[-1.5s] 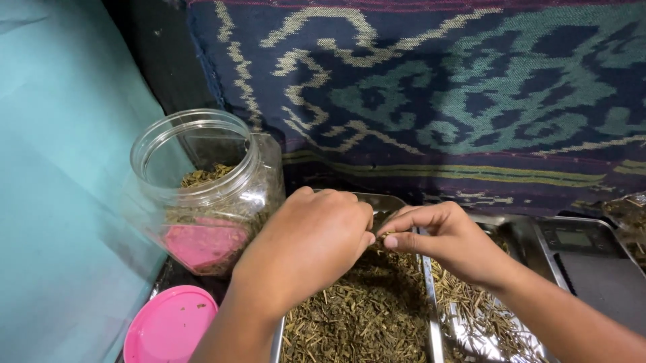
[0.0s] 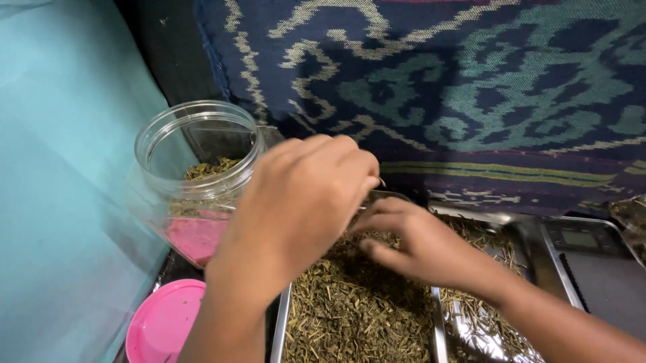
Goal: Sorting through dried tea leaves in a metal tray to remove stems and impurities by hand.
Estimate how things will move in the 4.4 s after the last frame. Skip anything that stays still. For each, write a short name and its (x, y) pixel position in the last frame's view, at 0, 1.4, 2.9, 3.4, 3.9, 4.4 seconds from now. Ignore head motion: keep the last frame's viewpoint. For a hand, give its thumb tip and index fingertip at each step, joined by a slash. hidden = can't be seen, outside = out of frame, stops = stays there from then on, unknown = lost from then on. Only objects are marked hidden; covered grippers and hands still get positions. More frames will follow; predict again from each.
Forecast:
left hand: (370, 179)/(364, 183) (363, 175)/(373, 165) (324, 132)/(304, 127) (334, 136)/(313, 131) (338, 141)/(317, 133) (340, 143)/(319, 135)
right hand: (362, 246)/(348, 235) (383, 172)/(367, 188) (373, 254)/(347, 244) (402, 282)/(367, 235) (378, 294)/(347, 246) (379, 269)/(352, 250)

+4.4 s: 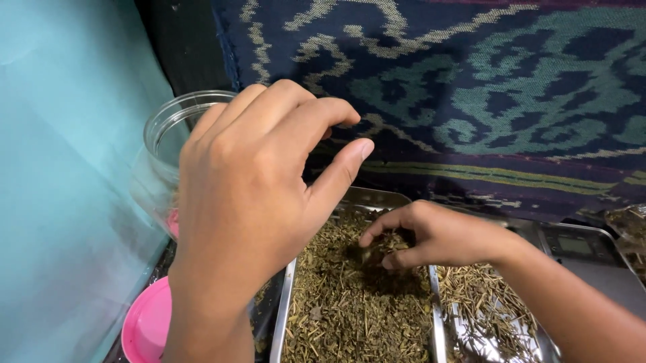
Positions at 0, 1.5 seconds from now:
left hand: (368, 135)/(346, 126) (373, 152)/(357, 133)
right hand: (386, 266)/(358, 246) (390, 315)/(388, 305)

